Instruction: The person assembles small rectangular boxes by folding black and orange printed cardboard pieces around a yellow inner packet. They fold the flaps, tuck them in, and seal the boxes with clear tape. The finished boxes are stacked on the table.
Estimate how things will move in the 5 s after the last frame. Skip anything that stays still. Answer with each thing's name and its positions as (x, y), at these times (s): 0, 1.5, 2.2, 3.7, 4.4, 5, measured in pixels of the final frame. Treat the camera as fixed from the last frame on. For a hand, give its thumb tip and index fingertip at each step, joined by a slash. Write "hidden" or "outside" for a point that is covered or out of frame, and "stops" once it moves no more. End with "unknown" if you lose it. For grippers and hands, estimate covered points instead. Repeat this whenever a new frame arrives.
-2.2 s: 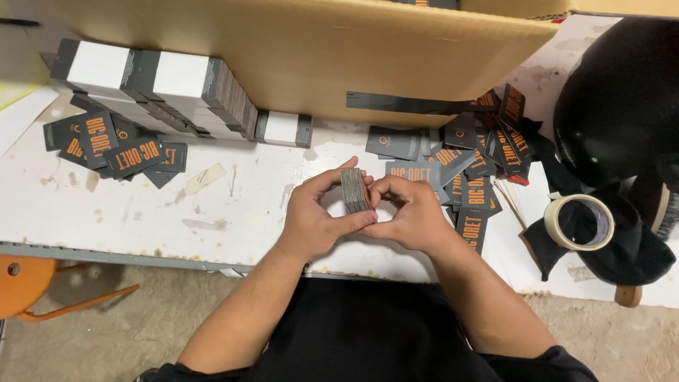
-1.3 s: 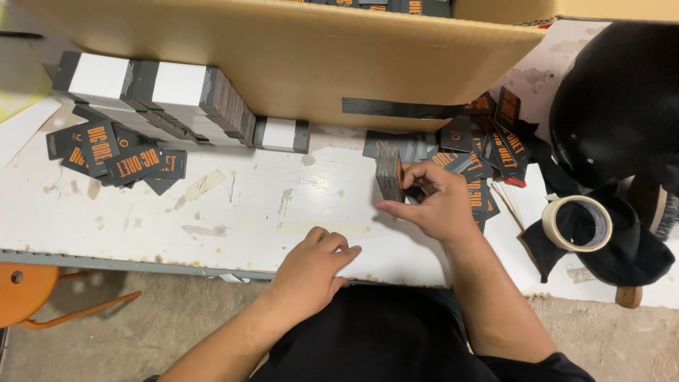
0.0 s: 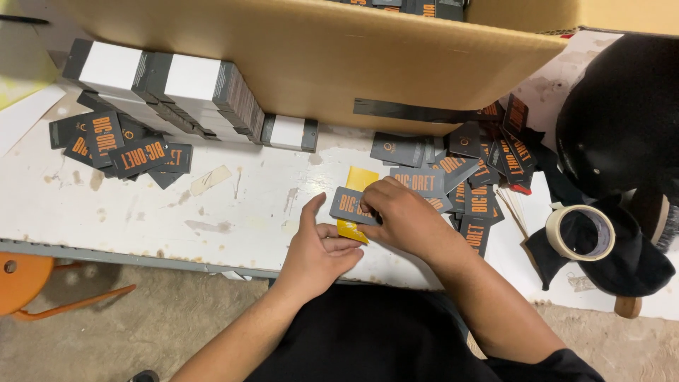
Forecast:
yellow and white paper wrapper: (352, 227) (356, 205) (356, 199) (357, 209) (363, 188) (363, 188)
left hand: (356, 255)/(320, 201) (351, 212)/(349, 212) (350, 212)/(350, 212) (350, 212)/(353, 198) (365, 241)/(355, 189) (340, 201)/(339, 179)
right hand: (363, 228)/(370, 213) (372, 208)/(369, 182) (359, 193)/(361, 173) (366, 208)/(368, 205) (420, 186)/(430, 175) (415, 201)/(426, 170)

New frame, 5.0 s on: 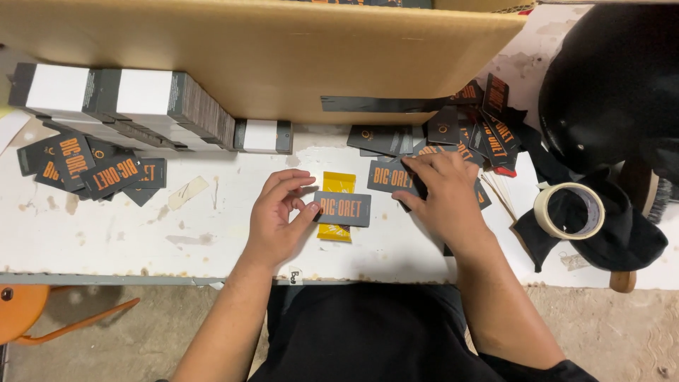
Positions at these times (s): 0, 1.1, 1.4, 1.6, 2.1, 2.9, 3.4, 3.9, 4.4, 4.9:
black BIG ORET card: (393, 176) (407, 158) (420, 141) (401, 139) stops
black BIG ORET card: hidden hidden (431, 175) (434, 169) (385, 187) (345, 203) (340, 204) (339, 206) stops
left hand: (316, 204)/(314, 181) (311, 198)/(312, 183) (311, 199)/(314, 183) (310, 198)/(313, 183) (376, 229)/(367, 193) (325, 203)/(326, 180) (319, 231)/(313, 180) (317, 224)/(323, 191) (307, 224)/(318, 195) (307, 225)/(320, 192)
right hand: (396, 195)/(404, 163) (411, 171)/(420, 139) (432, 156)/(480, 108) (441, 156)/(464, 124) (406, 176)/(406, 137) (355, 224)/(356, 187) (363, 233)/(363, 187) (361, 229)/(362, 209) stops

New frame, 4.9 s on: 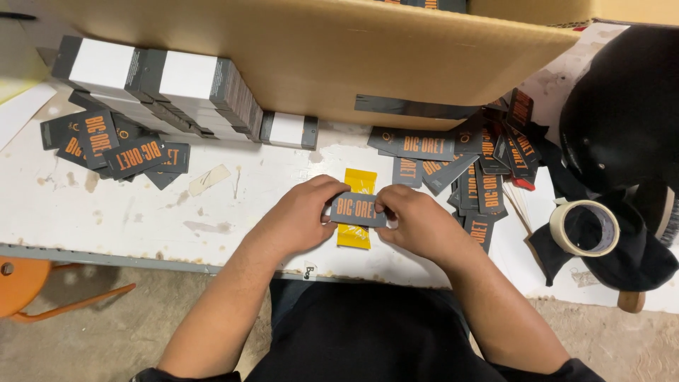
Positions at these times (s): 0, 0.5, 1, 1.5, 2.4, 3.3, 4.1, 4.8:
yellow and white paper wrapper: (354, 230) (354, 230) (364, 193) (364, 205) (363, 205) (360, 210) stops
left hand: (331, 222)/(345, 190) (329, 230)/(349, 191) (358, 226)/(354, 226) (356, 208)/(354, 213) (356, 209)/(350, 214) (354, 212)/(349, 210) (353, 214)/(344, 207) (354, 209)/(356, 193)
right hand: (383, 228)/(381, 211) (384, 228)/(381, 211) (380, 227)/(385, 215) (372, 228)/(386, 217) (367, 223)/(382, 219) (367, 191)/(365, 191) (367, 211)/(368, 200) (366, 209)/(367, 195)

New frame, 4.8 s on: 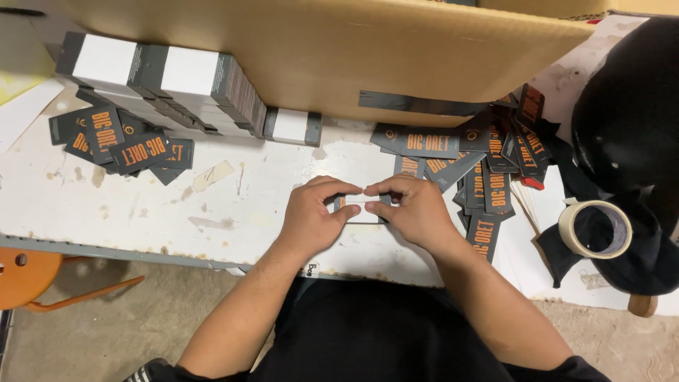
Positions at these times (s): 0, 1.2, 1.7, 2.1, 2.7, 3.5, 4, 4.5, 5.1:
stack of black and orange cards: (361, 208) (364, 212) (366, 213) (367, 213) (368, 210) (371, 208) (370, 207) (368, 209) (380, 230)
black BIG ORET card: hidden hidden hidden hidden (451, 177) (467, 177) (442, 177) (441, 166) (395, 160)
left hand: (357, 207)/(360, 191) (353, 200)/(362, 196) (361, 212)/(362, 197) (356, 205)/(365, 202) (361, 213)/(351, 197) (368, 216)/(351, 204) (352, 201)/(352, 199) (343, 197)/(345, 195) (338, 191)/(336, 180)
right hand: (370, 207)/(371, 193) (369, 209)/(370, 195) (369, 207)/(370, 196) (370, 207)/(370, 202) (431, 197)/(438, 173) (499, 175)/(503, 167) (450, 167)/(452, 161) (454, 171)/(470, 149) (424, 169)/(424, 151)

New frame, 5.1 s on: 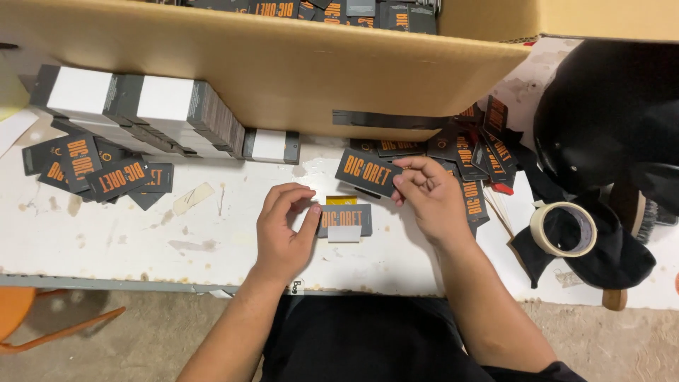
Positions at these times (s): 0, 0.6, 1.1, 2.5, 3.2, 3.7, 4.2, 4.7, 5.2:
black BIG ORET card: (368, 172) (327, 186) (275, 134) (132, 205) stops
black BIG ORET card: hidden hidden (506, 222) (374, 230) (373, 218) (368, 232) (357, 235) (356, 234) (358, 229)
left hand: (316, 204)/(314, 194) (328, 202)/(310, 179) (272, 140)/(253, 137) (348, 223)/(352, 201) (328, 226)/(332, 206) (346, 220)/(353, 217) (346, 229)/(349, 227) (347, 226)/(346, 221) (330, 221)/(343, 218)
right hand: (398, 179)/(398, 163) (378, 204)/(384, 176) (507, 239)/(508, 208) (384, 246)/(387, 198) (385, 234)/(392, 210) (375, 255)/(379, 221) (375, 223)/(381, 225) (376, 222)/(383, 226) (377, 225)/(386, 219)

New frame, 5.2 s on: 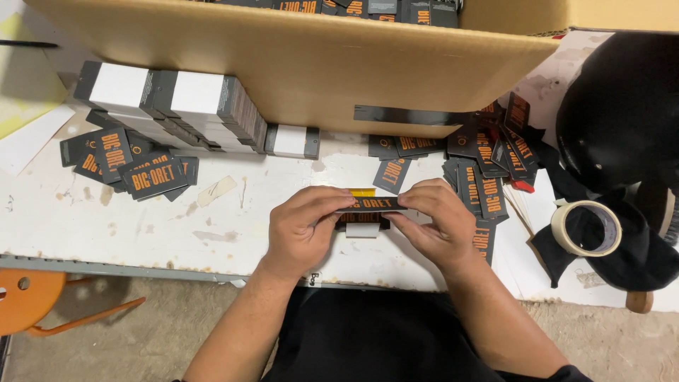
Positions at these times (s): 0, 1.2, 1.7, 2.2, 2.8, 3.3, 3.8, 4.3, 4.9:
black BIG ORET card: (420, 144) (425, 145) (417, 156) (416, 163) (406, 201) (388, 189) (388, 183) (383, 185) (384, 198)
black BIG ORET card: (370, 204) (170, 176) stops
left hand: (342, 203)/(355, 200) (186, 212)/(198, 191) unknown
right hand: (388, 209)/(397, 202) (420, 161)/(410, 147) (409, 166)/(409, 150) (402, 170)/(410, 153) (389, 217)/(432, 151) (508, 154)/(472, 131) (409, 186)/(414, 178) (405, 195)/(408, 195) (400, 215)/(403, 204)

